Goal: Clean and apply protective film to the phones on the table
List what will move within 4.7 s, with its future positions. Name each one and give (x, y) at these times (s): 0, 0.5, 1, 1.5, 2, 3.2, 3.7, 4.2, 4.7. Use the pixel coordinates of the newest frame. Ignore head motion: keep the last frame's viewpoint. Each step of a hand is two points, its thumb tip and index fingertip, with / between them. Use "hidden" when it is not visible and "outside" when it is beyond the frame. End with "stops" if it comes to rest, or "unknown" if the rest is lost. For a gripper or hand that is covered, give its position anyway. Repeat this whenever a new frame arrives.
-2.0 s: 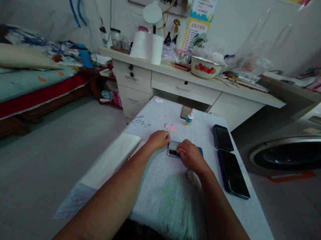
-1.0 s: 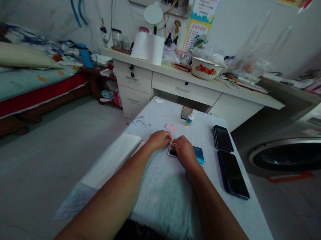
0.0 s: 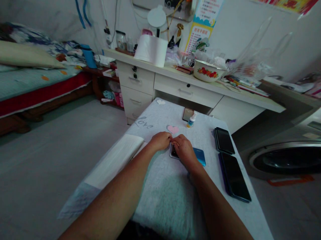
small cleaning wipe: (174, 143) (180, 144) (181, 150) (183, 155) (180, 158) (181, 157) (175, 156) (182, 158) (180, 158)
right hand: (175, 142)/(171, 142) (181, 142)/(178, 144) (181, 150)/(178, 152) (185, 156)/(180, 158) (182, 158)/(177, 161) (182, 156)/(178, 159) (176, 156)/(172, 159) (183, 158)/(180, 161) (181, 158)/(177, 162)

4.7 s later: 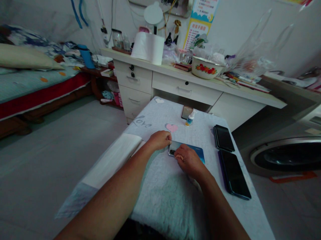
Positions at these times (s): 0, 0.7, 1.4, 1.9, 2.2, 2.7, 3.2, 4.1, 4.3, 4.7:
small cleaning wipe: (178, 157) (174, 156) (171, 154) (171, 150) (173, 144) (175, 147) (173, 145) (172, 146) (172, 143) (173, 141)
right hand: (179, 157)/(175, 160) (175, 156)/(170, 158) (171, 154)/(168, 157) (170, 149)/(168, 152) (173, 143)/(170, 146) (175, 146)/(171, 149) (174, 145)/(170, 147) (172, 146)/(169, 148) (172, 143)/(169, 144) (174, 141)/(169, 141)

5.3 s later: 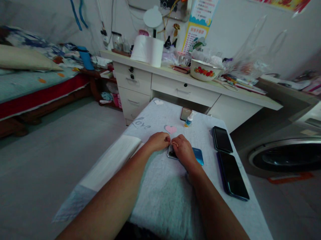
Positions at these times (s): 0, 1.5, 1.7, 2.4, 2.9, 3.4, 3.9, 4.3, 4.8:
small cleaning wipe: (174, 143) (188, 146) (183, 145) (202, 148) (197, 148) (191, 148) (204, 149) (196, 150) (182, 149)
right hand: (174, 143)/(171, 144) (188, 145)/(185, 147) (184, 144)/(180, 146) (202, 148)/(199, 149) (198, 147)/(194, 149) (192, 147)/(189, 148) (205, 149)/(201, 151) (198, 148)/(194, 150) (183, 148)/(180, 151)

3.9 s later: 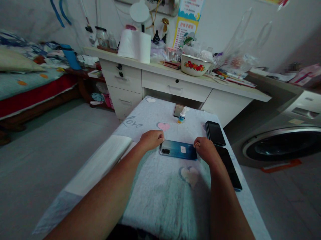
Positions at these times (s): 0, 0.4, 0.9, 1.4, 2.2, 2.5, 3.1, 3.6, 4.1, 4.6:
small cleaning wipe: (197, 144) (189, 145) (174, 146) (180, 146) (196, 145) (188, 147) (172, 147) (184, 148) (196, 147) (195, 147)
right hand: (197, 144)/(194, 146) (190, 143)/(187, 146) (175, 145)/(172, 147) (180, 145)/(177, 147) (197, 146)/(193, 148) (188, 146)/(185, 148) (172, 146)/(169, 149) (185, 147)/(182, 150) (196, 148)/(194, 150) (196, 147)/(192, 149)

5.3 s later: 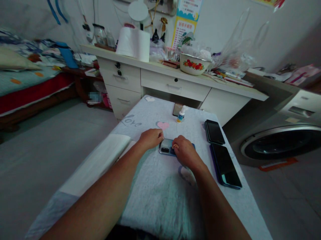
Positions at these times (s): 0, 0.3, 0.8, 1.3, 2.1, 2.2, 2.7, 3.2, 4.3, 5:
small cleaning wipe: (175, 146) (173, 148) (190, 148) (182, 147) (194, 143) (195, 145) (199, 152) (197, 143) (194, 144) (189, 153)
right hand: (175, 145)/(172, 148) (174, 147)/(171, 150) (191, 150)/(188, 151) (183, 147)/(180, 149) (195, 143)/(192, 144) (195, 145)/(192, 146) (198, 154)/(196, 156) (196, 144)/(194, 144) (194, 144)/(191, 145) (190, 152)/(187, 155)

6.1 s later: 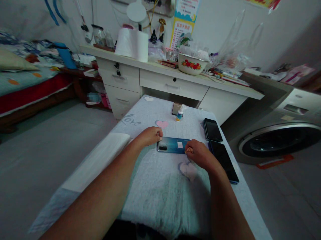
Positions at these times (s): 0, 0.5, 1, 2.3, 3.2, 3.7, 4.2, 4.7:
small cleaning wipe: (189, 150) (181, 149) (190, 147) (169, 147) (176, 145) (171, 146) (181, 145) (183, 145)
right hand: (190, 150)/(186, 153) (182, 148)/(179, 152) (190, 147)/(187, 149) (170, 145)/(167, 148) (176, 144)/(173, 147) (172, 146)/(168, 148) (181, 145)/(178, 147) (184, 143)/(181, 147)

